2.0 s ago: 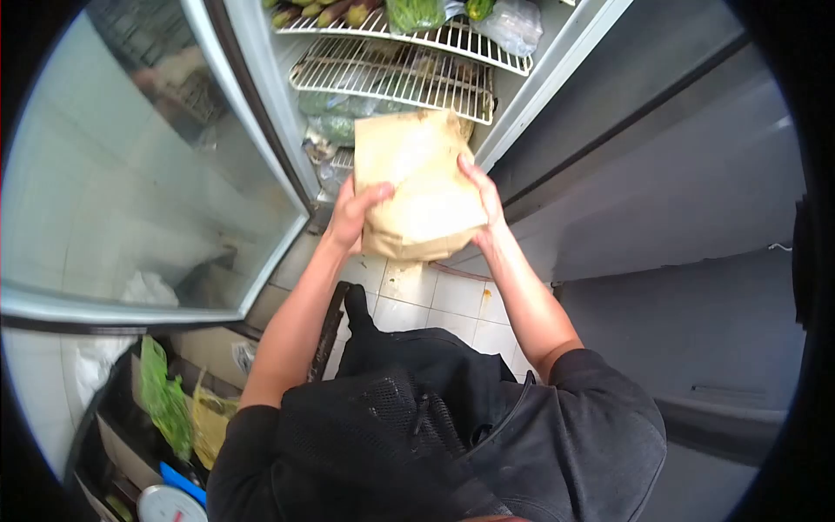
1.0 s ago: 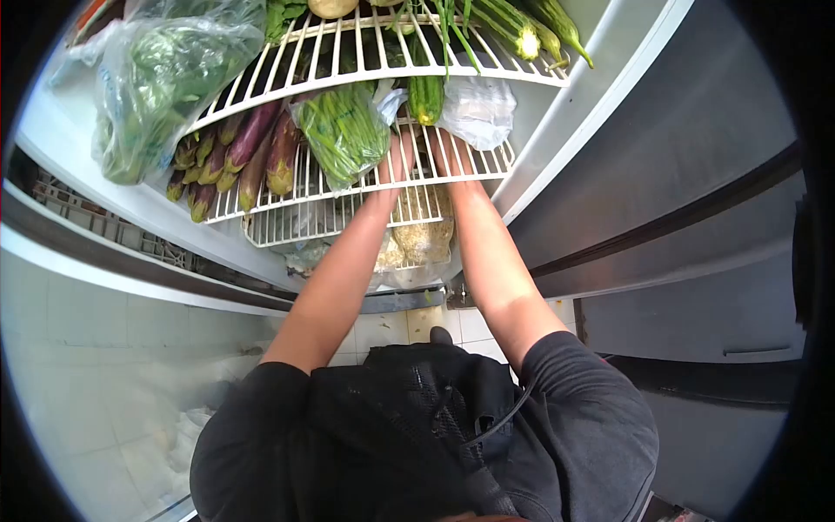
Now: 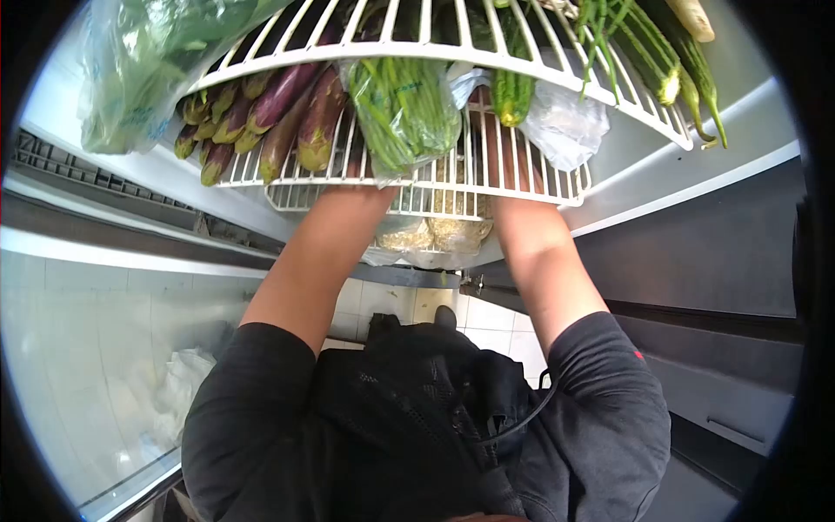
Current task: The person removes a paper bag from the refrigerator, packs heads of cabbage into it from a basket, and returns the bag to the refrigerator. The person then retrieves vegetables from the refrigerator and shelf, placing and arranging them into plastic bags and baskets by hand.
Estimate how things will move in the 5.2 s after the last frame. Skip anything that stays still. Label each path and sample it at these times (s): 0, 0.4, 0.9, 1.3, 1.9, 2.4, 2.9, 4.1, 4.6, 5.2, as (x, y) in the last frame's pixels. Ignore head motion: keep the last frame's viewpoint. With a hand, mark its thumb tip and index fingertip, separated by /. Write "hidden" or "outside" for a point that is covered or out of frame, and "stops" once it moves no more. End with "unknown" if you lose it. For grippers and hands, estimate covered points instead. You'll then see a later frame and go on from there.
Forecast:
pale green cabbage head: hidden hidden hidden hidden (391, 516) (391, 516) (386, 512) outside (402, 514) outside
left hand: (417, 115)/(403, 91) (365, 111)/(353, 85) (360, 104)/(348, 77) (345, 210)/(322, 172) (476, 496)/(481, 494) (505, 466)/(505, 464) outside outside (398, 513)/(404, 507) outside
right hand: (473, 85)/(486, 71) (469, 91)/(482, 76) (465, 81)/(478, 63) (389, 205)/(408, 170) (440, 384)/(430, 375) (422, 449)/(407, 444) (405, 499)/(379, 496) outside (386, 519)/(384, 514) outside/(391, 521)

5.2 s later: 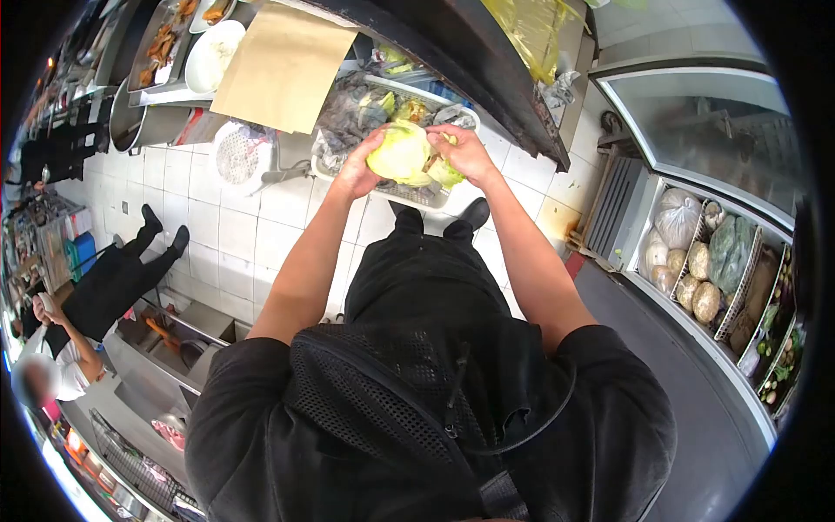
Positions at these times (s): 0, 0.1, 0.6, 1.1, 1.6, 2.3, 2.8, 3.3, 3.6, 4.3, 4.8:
pale green cabbage head: (399, 151) (388, 151) (394, 157) (387, 146) (380, 145) (377, 129) (364, 135) (347, 137) (354, 139) (420, 137) (427, 152)
left hand: (377, 128)/(394, 125) (357, 127)/(384, 127) (359, 118)/(387, 122) (359, 125)/(387, 120) (365, 121)/(376, 107) (345, 99)/(387, 100) (332, 111)/(374, 106) (301, 121)/(357, 101) (312, 117)/(357, 108) (363, 121)/(364, 128) (258, 91)/(256, 85)
right hand: (429, 135)/(426, 132) (433, 123)/(430, 124) (404, 132)/(396, 120) (401, 140)/(412, 107) (382, 142)/(383, 116) (400, 115)/(400, 107) (393, 123)/(389, 105) (431, 98)/(427, 92) (434, 117)/(433, 95) (439, 107)/(410, 111) (451, 121)/(414, 133)

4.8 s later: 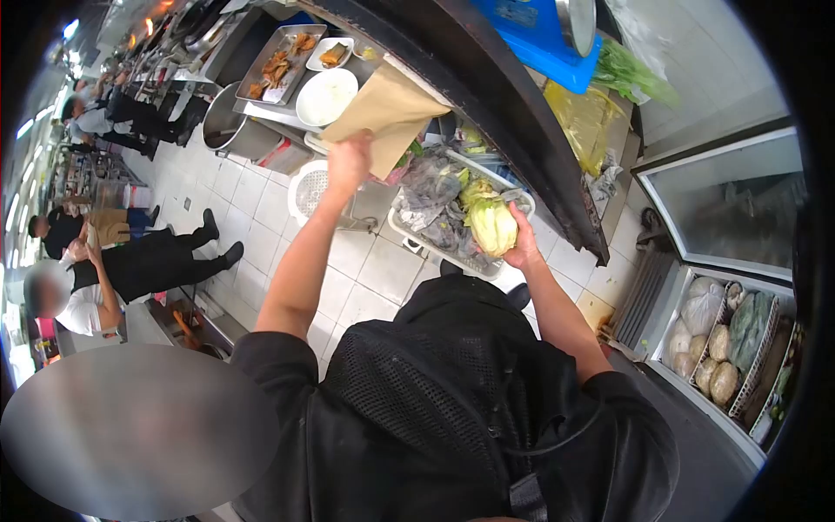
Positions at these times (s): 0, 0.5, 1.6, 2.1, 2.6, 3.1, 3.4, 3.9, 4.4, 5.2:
brown paper bag: (388, 115) (425, 210) hidden (626, 263) (615, 262) (610, 254) (594, 288) (571, 251) (542, 285) (489, 294)
pale green cabbage head: (491, 222) (513, 226) (709, 323) (706, 296) (693, 272) (701, 263) (655, 276) (598, 252) (562, 297) (480, 291)
left hand: (369, 137)/(368, 132) (406, 180)/(391, 189) (687, 237)/(685, 240) (649, 220)/(646, 221) (613, 241)/(627, 203) (606, 219)/(602, 217) (608, 210)/(607, 201) (570, 232)/(572, 207) (478, 298)/(481, 279) (409, 319)/(409, 292)
right hand: (514, 197)/(482, 204) (564, 188)/(484, 183) (730, 316)/(713, 288) (721, 299)/(709, 259) (732, 264)/(680, 227) (735, 265)/(698, 221) (680, 278)/(648, 234) (621, 267)/(602, 247) (591, 297)/(588, 298) (547, 292)/(546, 292)

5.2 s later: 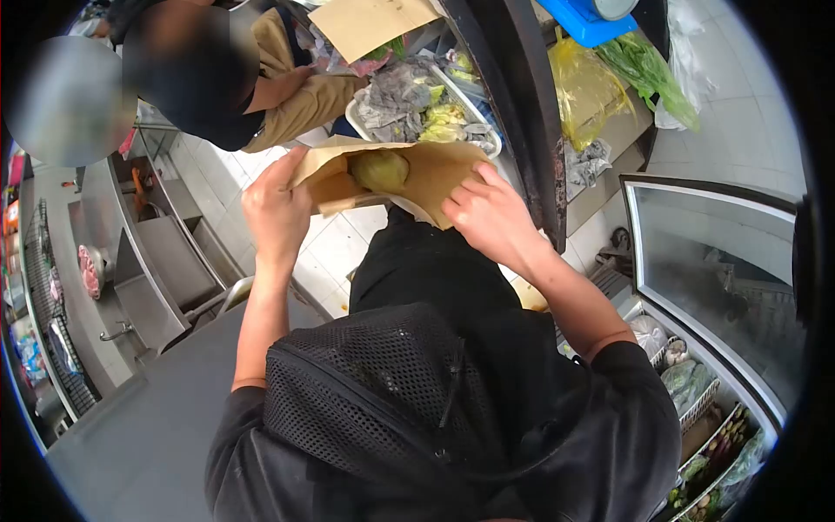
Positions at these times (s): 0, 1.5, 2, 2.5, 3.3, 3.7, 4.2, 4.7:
brown paper bag: (391, 180) (427, 142) (400, 133) (364, 146) (376, 133) (375, 116) (373, 136) (370, 140)
pale green cabbage head: (381, 171) hidden (424, 122) (419, 121) (411, 119) hidden hidden hidden
pale green cabbage head: (444, 124) (444, 124) (444, 124) (444, 124) (444, 129) (468, 126) (454, 126) (446, 130)
left hand: (294, 172)/(303, 142) (418, 145)/(426, 124) (318, 117)/(316, 119) (278, 121)/(281, 125) (296, 119)/(293, 121) (307, 101)/(306, 102) (294, 120)/(295, 118) (288, 131)/(292, 125)
right hand: (464, 211)/(462, 210) (394, 142)/(396, 143) (462, 82)/(453, 77) (467, 156)/(456, 151) (454, 145)/(433, 115) (479, 117)/(474, 98) (449, 136)/(464, 105) (456, 142)/(442, 113)

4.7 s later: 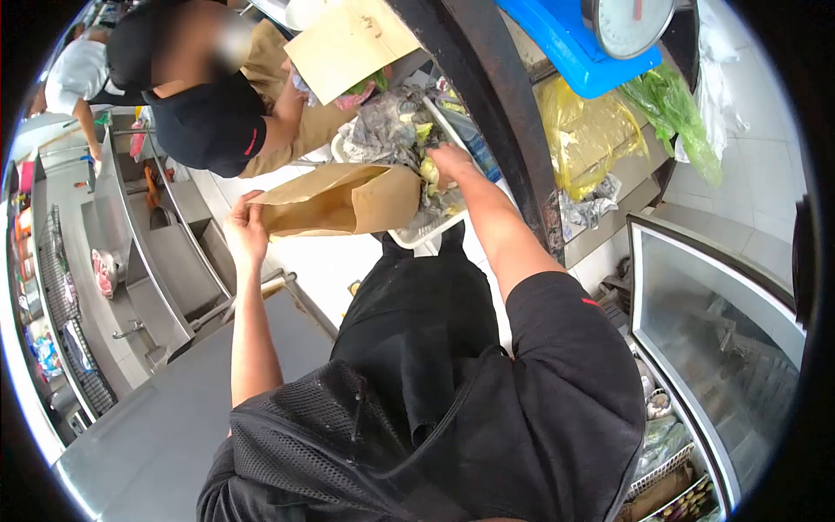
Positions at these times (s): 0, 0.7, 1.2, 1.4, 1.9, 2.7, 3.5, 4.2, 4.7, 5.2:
brown paper bag: (339, 200) (342, 186) (353, 190) (363, 207) (348, 188) (340, 171) (334, 160) (335, 159) (329, 144) (357, 190)
pale green cabbage head: hidden (364, 190) (373, 189) (364, 209) hidden hidden hidden hidden hidden (373, 194)
pale green cabbage head: (434, 168) (446, 168) (428, 139) (331, 159) (333, 184) hidden hidden hidden hidden (338, 202)
pale green cabbage head: hidden hidden hidden hidden hidden hidden hidden (410, 208) (419, 205) (481, 213)
crumpled grey newspaper: (385, 128) (385, 128) (385, 128) (385, 128) (385, 128) (385, 128) (434, 185) (334, 150) stops
left hand: (257, 196)/(262, 188) (259, 166)/(257, 168) (293, 184)/(301, 162) (310, 204)/(303, 146) (292, 202)/(287, 142) (272, 171)/(273, 126) (267, 178)/(264, 134) (268, 182)/(259, 138) (270, 167)/(256, 132) (326, 223)/(289, 165)
right hand: (444, 182)/(432, 148) (459, 140)/(437, 146) (475, 94)/(410, 91) (323, 129)/(317, 132) (321, 165)/(352, 169) (448, 172)/(442, 165) (425, 190)/(449, 154) (417, 210)/(423, 186) (415, 221)/(422, 186) (543, 248)/(462, 164)

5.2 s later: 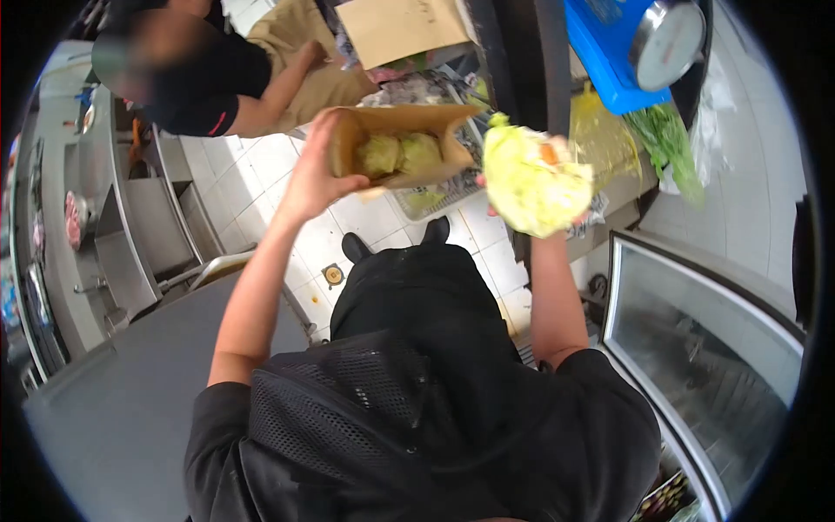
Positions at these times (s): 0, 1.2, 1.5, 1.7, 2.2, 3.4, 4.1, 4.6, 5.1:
brown paper bag: (402, 147) (417, 172) (411, 180) (403, 196) (389, 156) (401, 159) (404, 156) (407, 152) (409, 163)
pale green cabbage head: (538, 179) (438, 174) (410, 174) (407, 169) (397, 152) hidden hidden (413, 148) hidden
pale green cabbage head: hidden hidden hidden hidden (430, 134) (430, 132) (422, 149) (445, 132) (446, 116)
crumpled grey newspaper: (411, 91) (411, 91) (411, 91) (420, 106) (466, 143) (491, 133) stops
left hand: (361, 175)/(338, 108) (348, 160)/(365, 122) (332, 191)/(347, 148) (323, 197)/(339, 151) (299, 172)/(314, 128) (312, 154)/(334, 132) (313, 148)/(337, 125) (318, 145)/(344, 107) (312, 164)/(340, 133)
right hand: (586, 215)/(526, 136) (448, 194)/(472, 162) (445, 115)/(451, 104) (418, 102)/(421, 79) (446, 178)/(434, 171) (444, 115)/(444, 115) (418, 136)/(428, 106) (453, 123)/(459, 105) (464, 98)/(470, 83)

